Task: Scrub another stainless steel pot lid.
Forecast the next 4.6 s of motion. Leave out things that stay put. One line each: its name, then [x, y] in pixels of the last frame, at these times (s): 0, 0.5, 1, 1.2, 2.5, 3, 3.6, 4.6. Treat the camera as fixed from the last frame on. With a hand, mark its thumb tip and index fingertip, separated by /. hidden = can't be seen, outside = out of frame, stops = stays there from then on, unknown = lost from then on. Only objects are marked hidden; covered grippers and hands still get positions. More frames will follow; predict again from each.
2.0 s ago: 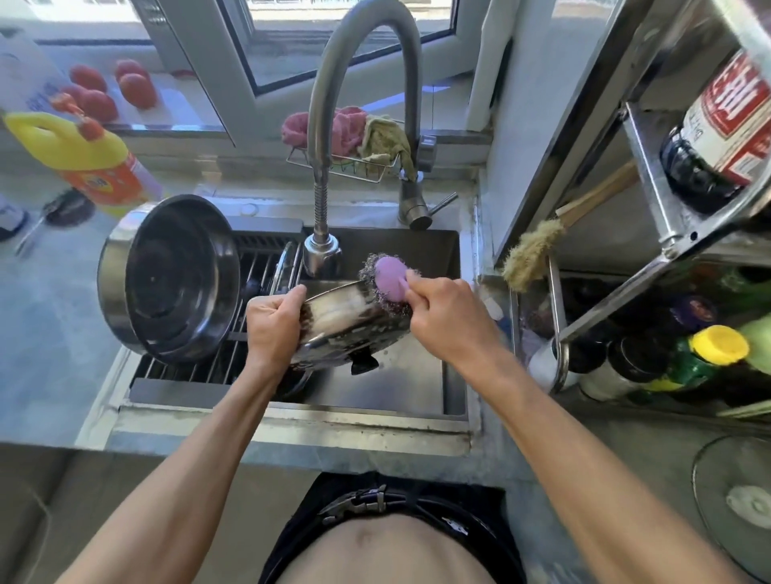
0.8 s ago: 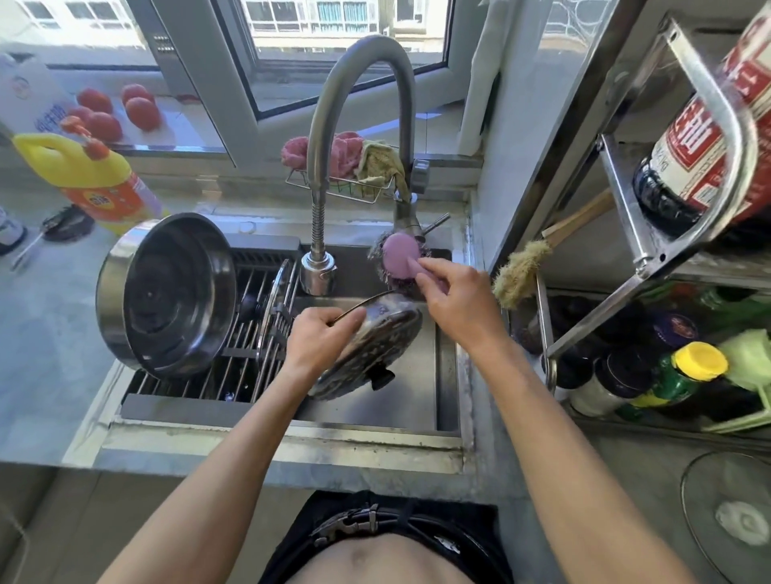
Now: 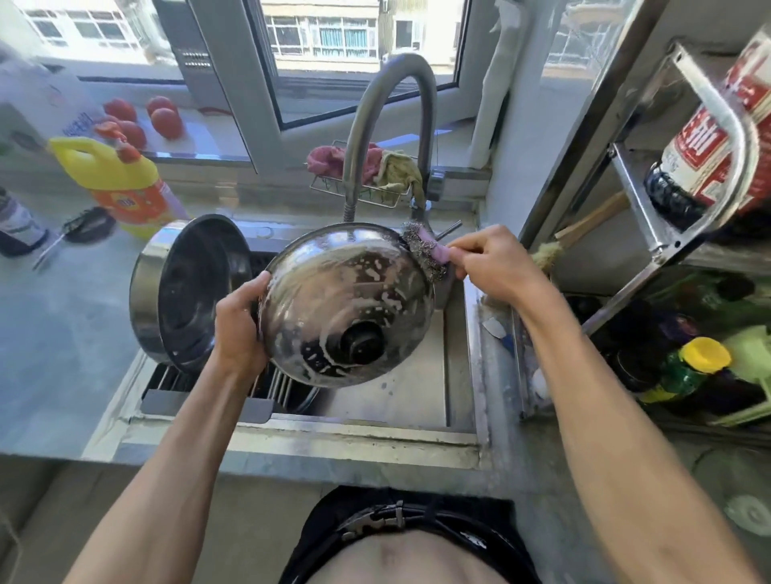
stainless steel pot lid with black knob: [347, 306] [322, 311] [338, 310] [356, 295] [357, 314] [379, 338] [400, 350] [383, 388]
steel wool scrubber with purple handle: [431, 252] [441, 289] [474, 367] [482, 388] [445, 348] [465, 291] [542, 374] [529, 381]
left hand: [274, 277]/[300, 288] [241, 302]/[265, 295] [249, 336]/[288, 310] [280, 316]/[321, 296] [302, 259]/[308, 315] [334, 288]/[325, 351] [429, 414]/[377, 411] [314, 412]/[326, 382]
right hand: [432, 246]/[452, 270] [451, 290]/[444, 308] [467, 387]/[442, 418] [470, 418]/[440, 436] [451, 372]/[441, 398] [481, 316]/[471, 335] [518, 354]/[504, 383] [484, 406]/[510, 407]

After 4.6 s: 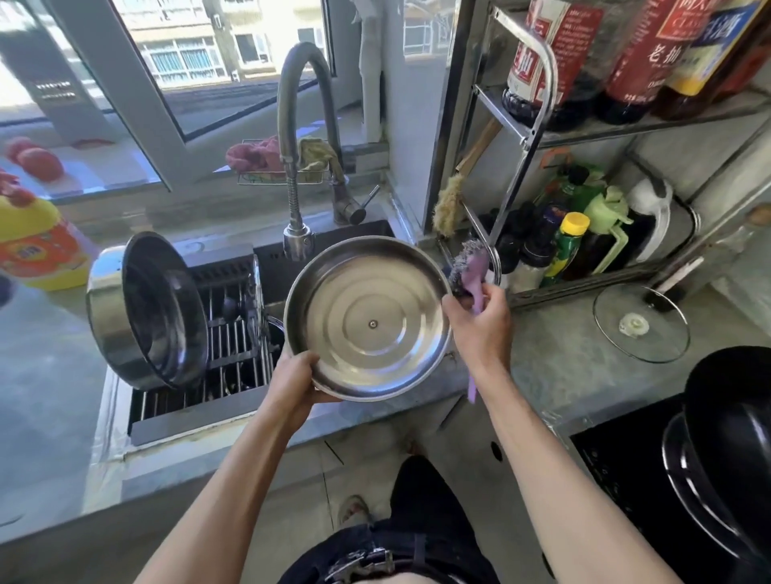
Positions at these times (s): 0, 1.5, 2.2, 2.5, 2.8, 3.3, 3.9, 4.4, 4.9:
stainless steel pot lid with black knob: [369, 319] [349, 294] [346, 288] [332, 267] [352, 266] [346, 252] [341, 253] [369, 256] [372, 208]
steel wool scrubber with purple handle: [473, 267] [389, 268] [383, 281] [327, 322] [317, 248] [313, 255] [354, 303] [396, 284] [352, 286]
left hand: [317, 363]/[317, 339] [303, 336]/[290, 264] [296, 330]/[292, 260] [284, 311]/[266, 259] [300, 310]/[295, 252] [292, 278]/[288, 237] [276, 267]/[268, 238] [300, 264]/[298, 245] [311, 263]/[282, 215]
right hand: [449, 298]/[467, 293] [419, 286]/[410, 277] [412, 300]/[406, 297] [358, 328]/[347, 320] [344, 261]/[332, 252] [347, 268]/[329, 258] [381, 301]/[375, 298] [420, 278]/[415, 274] [377, 291]/[394, 302]

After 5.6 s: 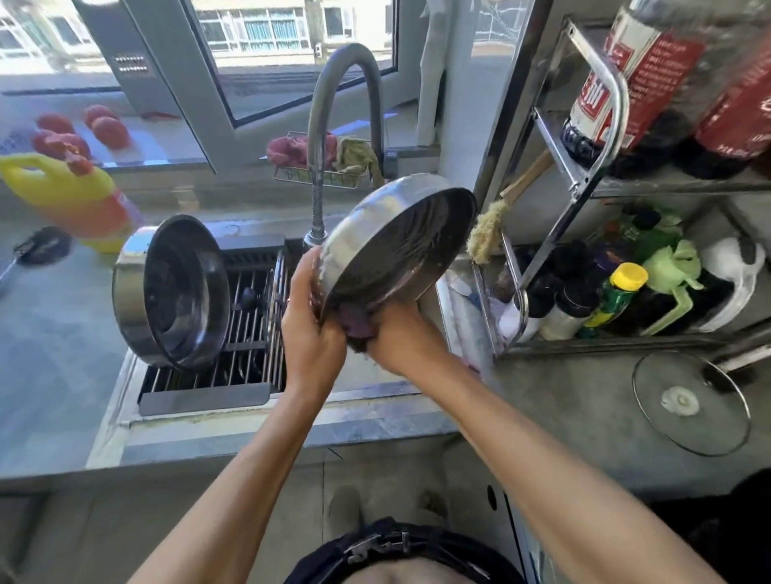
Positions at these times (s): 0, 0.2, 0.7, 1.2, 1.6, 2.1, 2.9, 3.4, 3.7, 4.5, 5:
stainless steel pot lid with black knob: [395, 250] [386, 275] [360, 258] [383, 248] [353, 241] [371, 259] [362, 256] [352, 245] [329, 233] [362, 233] [360, 241]
steel wool scrubber with purple handle: [357, 323] [417, 292] [430, 304] [417, 287] [401, 264] [393, 282] [368, 308] [402, 277] [364, 288] [385, 267] [336, 316]
left hand: [329, 311]/[319, 249] [320, 317]/[314, 255] [294, 297]/[294, 242] [351, 305]/[333, 277] [309, 295]/[301, 279] [312, 312]/[307, 288] [293, 306]/[299, 291] [285, 278]/[287, 262] [325, 312]/[303, 292] [302, 308]/[294, 267] [301, 317]/[302, 285]
right hand: [371, 339]/[374, 328] [439, 293]/[432, 282] [427, 321]/[460, 273] [401, 322]/[401, 310] [428, 288]/[432, 253] [418, 293]/[414, 285] [388, 320]/[384, 311] [398, 302]/[395, 272] [355, 319]/[352, 291] [404, 278]/[399, 266] [359, 325]/[360, 323]

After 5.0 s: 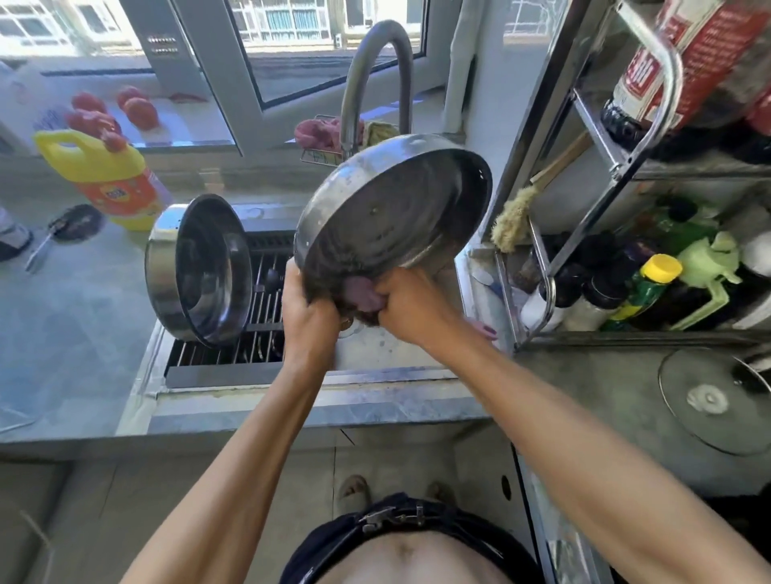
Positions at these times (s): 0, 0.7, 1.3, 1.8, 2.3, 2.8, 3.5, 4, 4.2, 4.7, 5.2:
stainless steel pot lid with black knob: [390, 220] [357, 225] [383, 209] [410, 201] [420, 212] [403, 242] [400, 267] [409, 249] [403, 270] [384, 272] [365, 284]
steel wool scrubber with purple handle: [363, 295] [413, 259] [400, 272] [422, 250] [372, 292] [375, 320] [447, 254] [370, 296] [405, 230] [364, 337] [328, 282]
left hand: [329, 294]/[332, 261] [297, 279]/[305, 251] [355, 282]/[337, 259] [351, 266]/[333, 237] [350, 281]/[349, 250] [344, 303]/[350, 280] [358, 316]/[355, 298] [356, 285]/[366, 290] [357, 336]/[374, 315] [352, 336]/[368, 309] [322, 338]/[330, 316]
right hand: [385, 305]/[385, 303] [437, 277]/[434, 228] [400, 297]/[393, 294] [450, 261]/[446, 245] [394, 300]/[395, 289] [390, 330]/[396, 320] [466, 254]/[464, 243] [390, 290]/[375, 276] [430, 227]/[417, 201] [399, 323]/[388, 312] [405, 292]/[410, 283]

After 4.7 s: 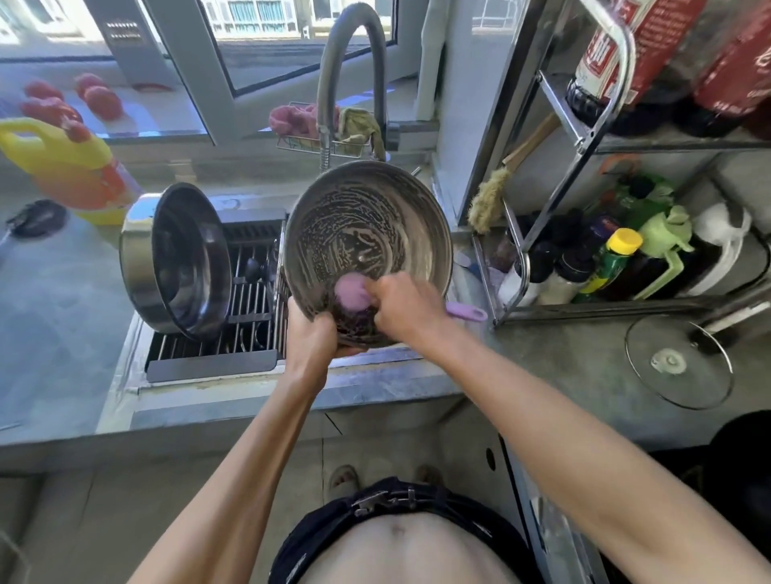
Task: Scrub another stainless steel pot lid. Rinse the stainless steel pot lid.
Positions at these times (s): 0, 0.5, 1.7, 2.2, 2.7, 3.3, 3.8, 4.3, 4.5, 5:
stainless steel pot lid with black knob: [367, 252] [348, 266] [359, 276] [346, 253] [349, 243] [344, 234] [342, 232] [368, 265] [368, 266] [362, 271]
steel wool scrubber with purple handle: [355, 295] [319, 243] [463, 219] [448, 170] stops
left hand: [338, 316]/[353, 288] [308, 321]/[315, 299] [333, 316]/[340, 310] [321, 288]/[327, 278] [319, 279]/[322, 270] [326, 277]/[319, 259] [324, 273]/[320, 253] [333, 298]/[340, 299] [335, 279]/[333, 280] [331, 268]/[347, 271]
right hand: [384, 302]/[372, 293] [388, 272]/[392, 263] [475, 288]/[470, 290] [407, 216]/[411, 227] [403, 182]/[396, 194] [396, 253]/[413, 234] [381, 295]/[376, 288] [402, 273]/[425, 247] [413, 269]/[420, 255] [385, 226]/[391, 239]

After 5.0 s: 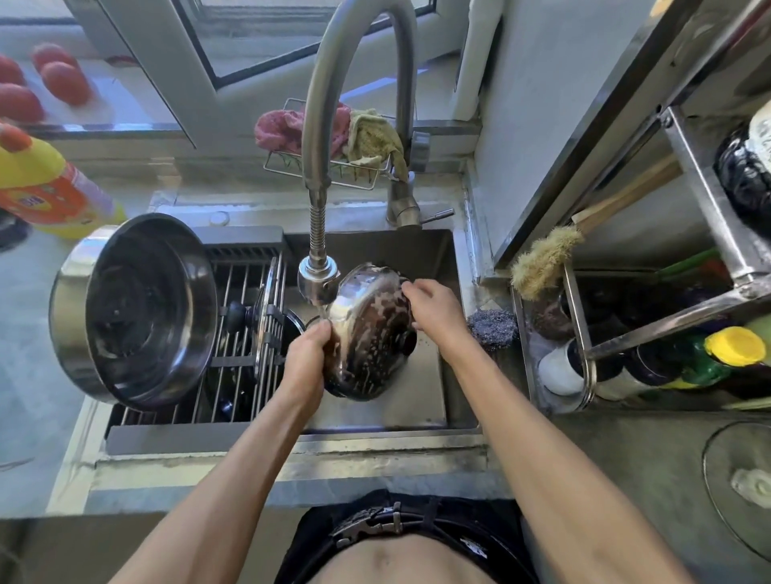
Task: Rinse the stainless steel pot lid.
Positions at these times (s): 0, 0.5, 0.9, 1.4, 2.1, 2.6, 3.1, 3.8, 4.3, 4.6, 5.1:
stainless steel pot lid with black knob: [367, 332] [355, 333] [356, 329] [358, 335] [353, 341] [365, 340] [368, 343] [341, 343] [350, 332] [352, 330] [353, 349]
left hand: [329, 324]/[349, 332] [308, 350]/[331, 347] [302, 323]/[322, 337] [304, 321]/[326, 332] [299, 356]/[329, 345] [298, 328]/[317, 347] [311, 331]/[332, 330] [297, 334]/[327, 339] [304, 308]/[329, 320] [306, 309]/[327, 318] [300, 348]/[327, 342]
right hand: [400, 279]/[407, 286] [381, 316]/[394, 322] [381, 331]/[392, 325] [388, 350]/[384, 332] [377, 324]/[395, 334] [386, 343]/[401, 334] [405, 359]/[391, 336] [377, 338]/[380, 341] [377, 338]/[383, 329] [383, 352]/[381, 328] [380, 342]/[392, 334]

